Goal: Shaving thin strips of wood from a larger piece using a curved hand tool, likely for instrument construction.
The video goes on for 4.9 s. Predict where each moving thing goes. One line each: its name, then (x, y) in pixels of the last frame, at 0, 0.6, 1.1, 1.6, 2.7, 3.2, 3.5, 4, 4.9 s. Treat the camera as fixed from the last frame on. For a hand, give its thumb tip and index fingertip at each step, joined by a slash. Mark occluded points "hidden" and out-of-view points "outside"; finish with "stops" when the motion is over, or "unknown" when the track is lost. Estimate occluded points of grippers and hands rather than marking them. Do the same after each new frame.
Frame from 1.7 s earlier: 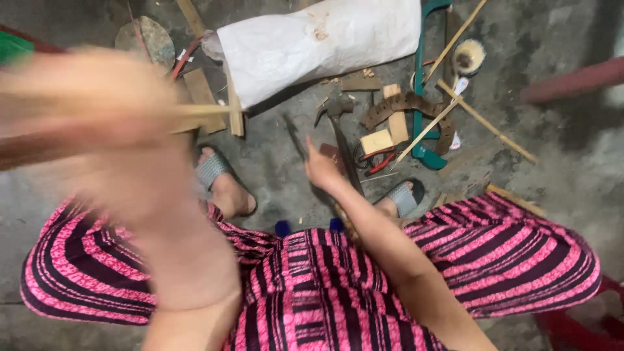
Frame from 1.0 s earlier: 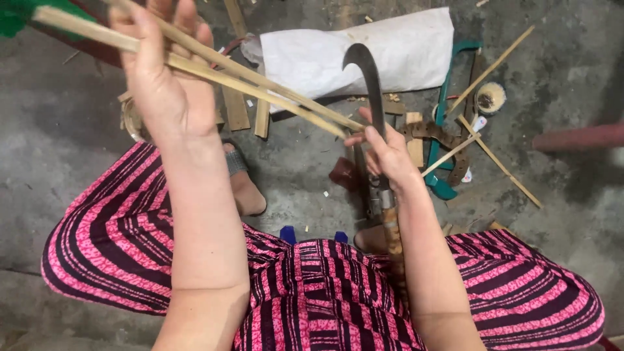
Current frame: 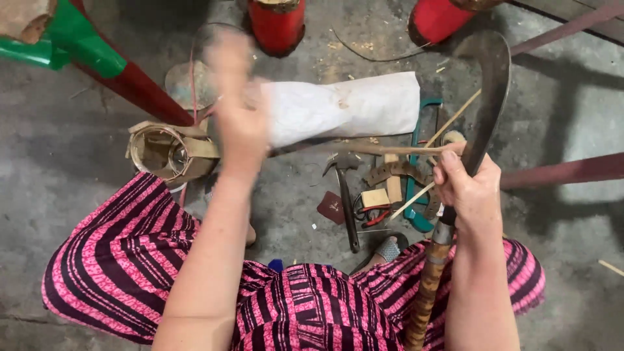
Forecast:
curved billhook knife: (466, 175) (487, 183) (459, 192) (469, 183) (451, 190) (442, 187) (440, 186) (438, 186) (449, 186)
long bamboo strip: (380, 149) (379, 151) (381, 150) (386, 155) (396, 165) (397, 167) (397, 168) (397, 170) (399, 159)
shorter bamboo strip: (230, 142) (250, 168) stops
left hand: (259, 89)/(243, 43) (351, 157)/(369, 155) (366, 151)/(375, 161) (371, 158)/(380, 166) (401, 160)/(399, 176) (406, 162)/(411, 176) (405, 163)/(414, 172) (404, 165)/(415, 170) (409, 160)/(415, 172)
right hand: (449, 154)/(445, 150) (489, 159)/(480, 122) (446, 185)/(440, 181) (455, 200)/(445, 154) (433, 196)/(426, 208) (420, 191)/(418, 205) (417, 193)/(417, 204) (414, 191)/(415, 206) (426, 196)/(420, 150)

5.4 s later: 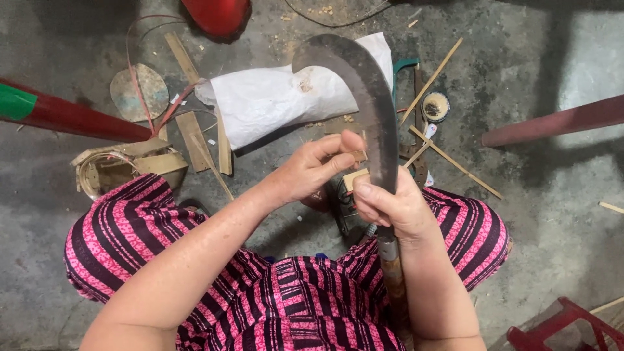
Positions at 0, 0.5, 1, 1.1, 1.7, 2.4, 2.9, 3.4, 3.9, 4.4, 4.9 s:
curved billhook knife: (384, 168) (381, 168) (383, 166) (383, 166) (393, 164) (374, 168) (372, 166) (378, 165) (363, 157) (357, 162) (351, 169)
long bamboo strip: (346, 156) (346, 155) (348, 155) (348, 154) (345, 149) (315, 146) (309, 142) (314, 150) (331, 150) (315, 156) (300, 152)
left hand: (355, 160)/(361, 169) (355, 156)/(361, 165) (354, 153)/(368, 145) (357, 151)/(367, 157) (350, 142)/(364, 152) (344, 134)/(349, 151) (345, 135)/(347, 150) (346, 141)/(352, 155) (339, 145)/(341, 159) (329, 151)/(326, 162) (310, 145)/(307, 162)
right hand: (361, 190)/(346, 150) (349, 177)/(363, 201) (352, 177)/(368, 204) (360, 186)/(352, 151) (366, 174)/(363, 169) (359, 184)/(359, 171) (355, 182)/(361, 171) (359, 178)/(360, 170) (342, 173)/(348, 163) (347, 183)/(351, 185) (331, 183)/(339, 184)

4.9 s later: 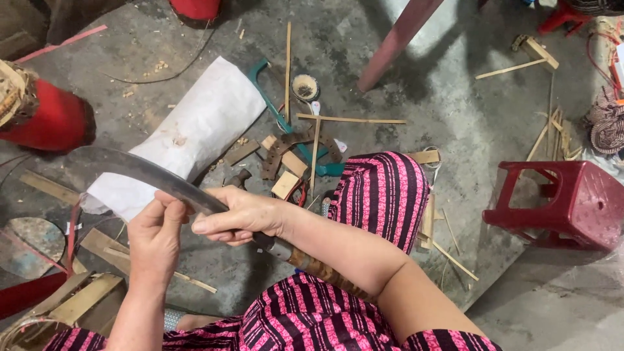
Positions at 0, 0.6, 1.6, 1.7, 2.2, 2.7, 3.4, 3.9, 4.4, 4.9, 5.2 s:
curved billhook knife: (210, 203) (200, 207) (212, 196) (209, 193) (207, 196) (236, 187) (219, 193) (213, 195) (223, 191) (229, 189) (228, 191)
long bamboo strip: (178, 210) (174, 211) (187, 206) (189, 203) (192, 209) (203, 188) (203, 195) (198, 198) (201, 200) (207, 199) (211, 207)
left hand: (183, 198)/(192, 213) (173, 206)/(188, 210) (186, 197)/(201, 208) (189, 197)/(203, 206) (197, 202)/(208, 227) (206, 187)/(217, 194) (211, 188)/(219, 199) (206, 188)/(215, 200) (209, 188)/(223, 187) (214, 192)/(227, 194) (225, 194)/(235, 193)
right hand: (196, 228)/(209, 222) (192, 233)/(187, 227) (186, 215)/(204, 213) (189, 214)/(205, 211) (187, 217)/(198, 215) (226, 201)/(230, 209) (199, 208)/(218, 216) (194, 211)/(210, 217) (202, 208)/(227, 223) (209, 208)/(236, 225) (201, 210)/(225, 227)

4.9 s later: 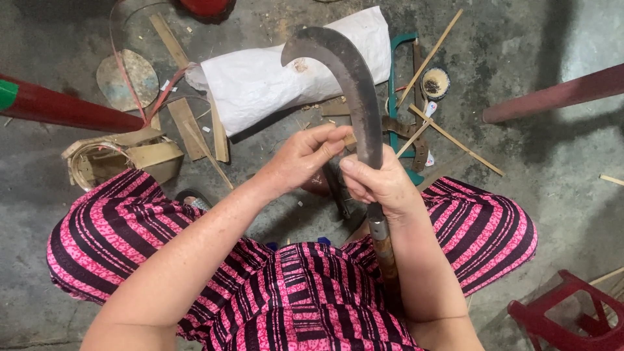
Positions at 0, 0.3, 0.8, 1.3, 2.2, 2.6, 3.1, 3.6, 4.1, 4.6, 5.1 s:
curved billhook knife: (370, 150) (368, 151) (367, 153) (365, 154) (372, 148) (367, 149) (349, 152) (348, 148) (348, 148) (358, 143) (357, 150)
long bamboo strip: (330, 144) (327, 153) (327, 147) (327, 148) (309, 146) (307, 144) (315, 146) (315, 139) (318, 143) (322, 137) (322, 144)
left hand: (341, 142)/(348, 150) (348, 149)/(354, 153) (341, 132)/(342, 153) (342, 139)/(353, 152) (341, 142)/(343, 151) (338, 144)/(341, 149) (337, 139)/(326, 152) (331, 136)/(328, 143) (326, 140)/(320, 151) (329, 139)/(326, 146) (331, 139)/(334, 145)
right hand: (339, 156)/(355, 186) (333, 154)/(344, 182) (338, 166)/(355, 191) (343, 174)/(340, 144) (350, 156)/(349, 164) (343, 161)/(338, 164) (324, 152)/(334, 166) (324, 148)/(337, 160) (324, 145)/(336, 153) (327, 146)/(335, 153) (327, 159)/(337, 175)

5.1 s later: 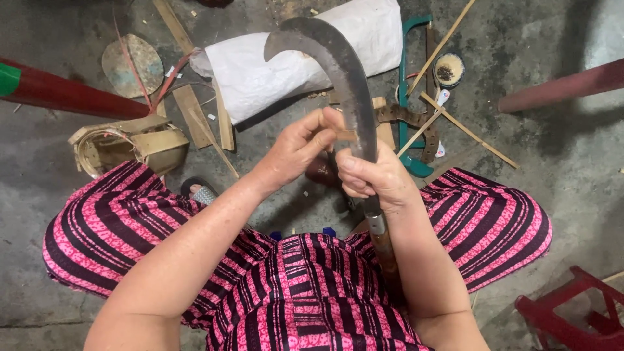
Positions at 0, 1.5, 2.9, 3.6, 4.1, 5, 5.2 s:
curved billhook knife: (366, 141) (371, 133) (362, 133) (357, 131) (386, 117) (371, 128) (366, 128)
long bamboo strip: (330, 135) (310, 125) (314, 121) (302, 115) (233, 111) (314, 111) (301, 97)
thin bamboo sliver: hidden hidden hidden (341, 108) (362, 94) (344, 100) (336, 100)
left hand: (338, 130)/(342, 136) (318, 122)/(319, 139) (306, 112)/(317, 137) (297, 108)/(313, 102) (213, 83)/(227, 88) (319, 94)/(335, 97) (305, 77)/(318, 74)
right hand: (334, 150)/(344, 168) (342, 143)/(330, 126) (336, 129)/(335, 129) (335, 124)/(337, 131) (362, 114)/(365, 106) (393, 100)/(351, 118) (381, 113)/(348, 92)

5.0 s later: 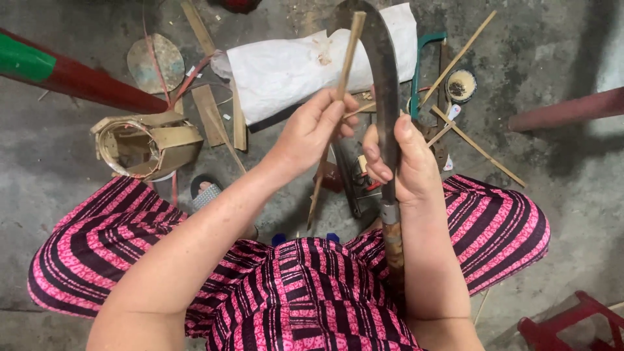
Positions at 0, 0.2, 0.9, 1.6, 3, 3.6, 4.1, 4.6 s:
curved billhook knife: (389, 137) (384, 137) (435, 140) (361, 156) (316, 169) (318, 165) (320, 164) (325, 164)
long bamboo strip: (334, 117) (323, 103) (311, 93) (294, 126) (291, 147) (324, 132) (319, 141) (296, 146)
left hand: (341, 101)/(356, 106) (329, 84)/(342, 82) (318, 89)/(316, 87) (278, 131)/(294, 139) (313, 160)/(293, 168) (310, 150)/(303, 160) (304, 145)/(296, 164) (302, 142)/(301, 155)
right hand: (413, 111)/(371, 126) (401, 123)/(369, 101) (476, 115)/(427, 86) (351, 150)/(365, 95) (316, 186)/(330, 126) (314, 183)/(334, 126) (317, 185)/(333, 123) (320, 179)/(330, 131)

